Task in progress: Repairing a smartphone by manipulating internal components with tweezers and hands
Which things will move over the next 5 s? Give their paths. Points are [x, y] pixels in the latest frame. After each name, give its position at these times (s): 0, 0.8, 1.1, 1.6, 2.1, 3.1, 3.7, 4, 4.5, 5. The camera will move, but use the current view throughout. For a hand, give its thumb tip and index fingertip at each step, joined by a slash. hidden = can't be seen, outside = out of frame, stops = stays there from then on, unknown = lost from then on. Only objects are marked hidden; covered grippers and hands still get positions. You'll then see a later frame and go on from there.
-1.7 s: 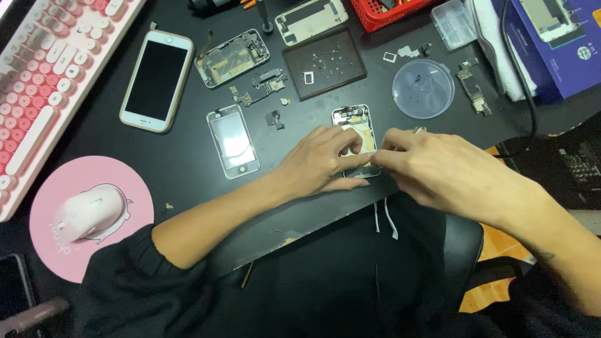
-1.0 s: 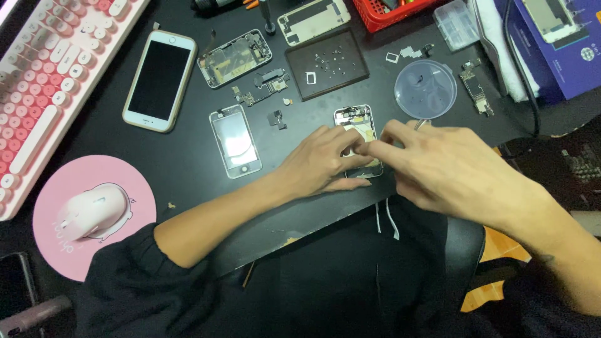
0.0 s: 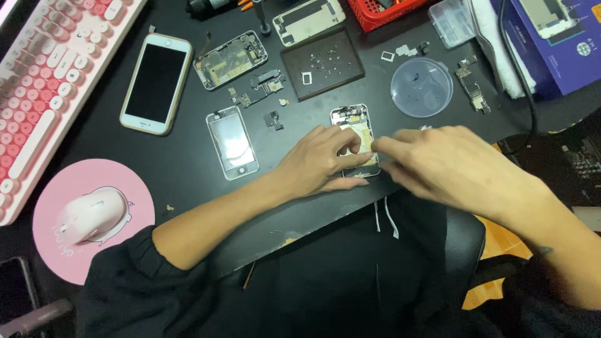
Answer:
small precision screwdriver: [423, 130] hidden hidden hidden [416, 128] hidden hidden hidden hidden [464, 110]
right hand: [384, 169]/[393, 158] [389, 173]/[411, 169] [389, 173]/[410, 170] [388, 174]/[408, 169] [408, 178]/[382, 167] [388, 170]/[412, 166] [481, 122]/[441, 94] [466, 117]/[438, 97] [459, 118]/[429, 95] [448, 120]/[448, 94]

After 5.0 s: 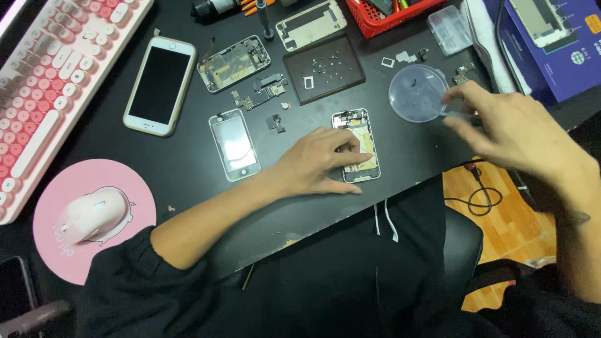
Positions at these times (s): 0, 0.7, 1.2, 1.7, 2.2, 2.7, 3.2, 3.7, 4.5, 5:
opened phone chassis with yellowish interior: [356, 146] [355, 142] [355, 139] [354, 131] [354, 127] [355, 128] [354, 129] [354, 128] [354, 128] [355, 137]
left hand: [359, 194]/[370, 160] [347, 183]/[341, 172] [348, 183]/[343, 165] [349, 178]/[347, 151] [348, 179]/[344, 151] [350, 182]/[345, 155] [350, 178]/[341, 155] [351, 181]/[339, 156] [350, 180]/[348, 168] [348, 182]/[343, 171]
right hand: [447, 125]/[447, 99] [363, 182]/[370, 174] [358, 181]/[356, 168] [357, 173]/[355, 175] [368, 180]/[340, 166] [343, 186]/[338, 162] [344, 168]/[348, 154] [368, 175]/[348, 170] [356, 173]/[353, 171] [351, 180]/[362, 171]

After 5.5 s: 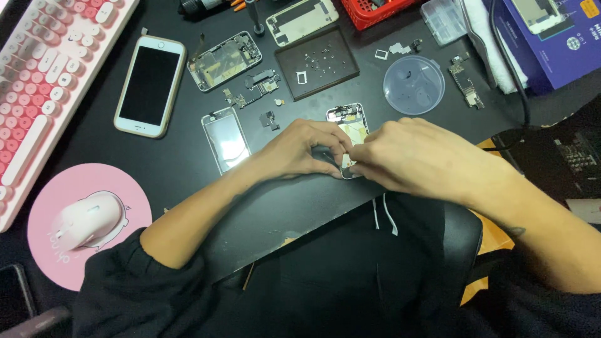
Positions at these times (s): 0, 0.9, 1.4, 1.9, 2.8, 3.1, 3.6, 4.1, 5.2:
small precision screwdriver: hidden [443, 94] [442, 91] [441, 89] [433, 84] [423, 103] [405, 137] [385, 172] [378, 179]
left hand: [345, 178]/[339, 167] [344, 179]/[338, 168] [344, 179]/[337, 168] [344, 180]/[337, 169] [343, 179]/[336, 169] [344, 180]/[336, 168] [343, 180]/[335, 168] [344, 180]/[341, 167] [348, 191]/[344, 161]
right hand: [357, 173]/[375, 165] [451, 107]/[434, 84] [448, 102]/[428, 83] [456, 97]/[433, 77] [439, 93]/[443, 87] [429, 92]/[444, 81] [425, 87]/[452, 83] [373, 182]/[365, 161] [380, 179]/[371, 174]

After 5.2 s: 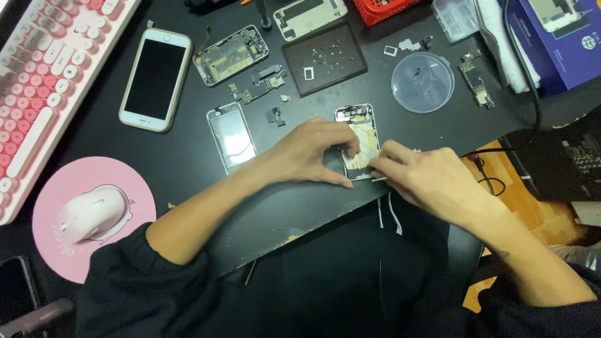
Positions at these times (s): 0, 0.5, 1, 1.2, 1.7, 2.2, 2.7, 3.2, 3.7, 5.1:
small precision screwdriver: [385, 178] [380, 188] [381, 188] [387, 184] [406, 171] [411, 173] [407, 169] [409, 175] [411, 182] [521, 139]
black loudspeaker module: [366, 169] [366, 169] [366, 169] [366, 169] [366, 169] [366, 169] [366, 170] [365, 170] [366, 170] [475, 112]
left hand: [354, 190]/[351, 159] [357, 186]/[360, 150] [357, 185]/[359, 151] [358, 184]/[358, 152] [358, 183]/[359, 154] [356, 186]/[361, 152] [355, 185]/[359, 153] [353, 184]/[358, 151] [355, 186]/[358, 151] [355, 189]/[364, 144]
right hand: [387, 178]/[378, 172] [390, 180]/[387, 178] [392, 176]/[390, 175] [387, 182]/[389, 169] [386, 179]/[376, 162] [384, 179]/[378, 162] [381, 172]/[379, 167] [383, 172]/[379, 169] [383, 171]/[380, 165] [485, 119]/[493, 115]

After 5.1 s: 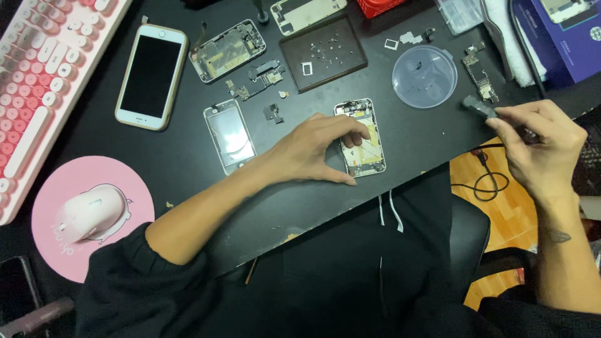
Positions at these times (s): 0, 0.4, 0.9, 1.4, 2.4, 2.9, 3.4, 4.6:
small precision screwdriver: [527, 134] [513, 130] [393, 186] [391, 172] [387, 145] [369, 164] [464, 76] [373, 181]
left hand: [357, 187]/[366, 141] [355, 188]/[366, 141] [360, 189]/[371, 131] [358, 189]/[367, 129] [355, 189]/[364, 119] [354, 189]/[363, 119] [358, 187]/[356, 138] [352, 181]/[349, 158]
right hand: [490, 114]/[498, 110] [474, 111]/[483, 106] [367, 183]/[360, 156] [353, 187]/[354, 155] [368, 156]/[365, 158] [365, 154]/[366, 146] [453, 71]/[448, 69] [362, 169]/[357, 165]

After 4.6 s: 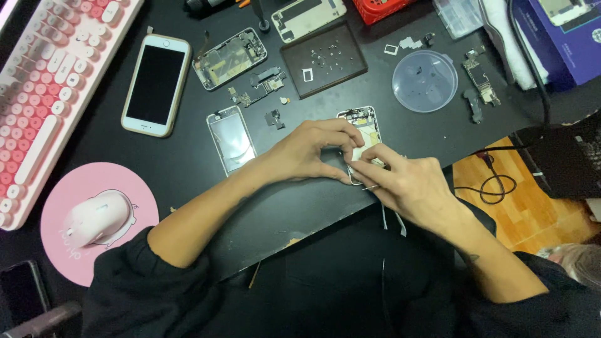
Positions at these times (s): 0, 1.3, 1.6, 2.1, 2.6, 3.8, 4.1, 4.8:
opened phone chassis with yellowish interior: [362, 144] [363, 146] [363, 145] [354, 145] [357, 145] [346, 147] [353, 145] [359, 144]
small precision screwdriver: [374, 186] [379, 156] [394, 176] [373, 201] [372, 203] [442, 138] [406, 48] [383, 36]
left hand: [353, 186]/[350, 163] [354, 187]/[348, 163] [359, 194]/[348, 163] [336, 184]/[329, 161] [338, 182]/[330, 157] [349, 199]/[332, 153] [350, 185]/[338, 146] [341, 176]/[340, 140]
right hand: [363, 173]/[358, 170] [374, 177]/[375, 148] [389, 186]/[381, 161] [370, 203]/[360, 183] [363, 207]/[358, 186] [464, 111]/[442, 117] [432, 22]/[410, 37] [377, 22]/[378, 20]

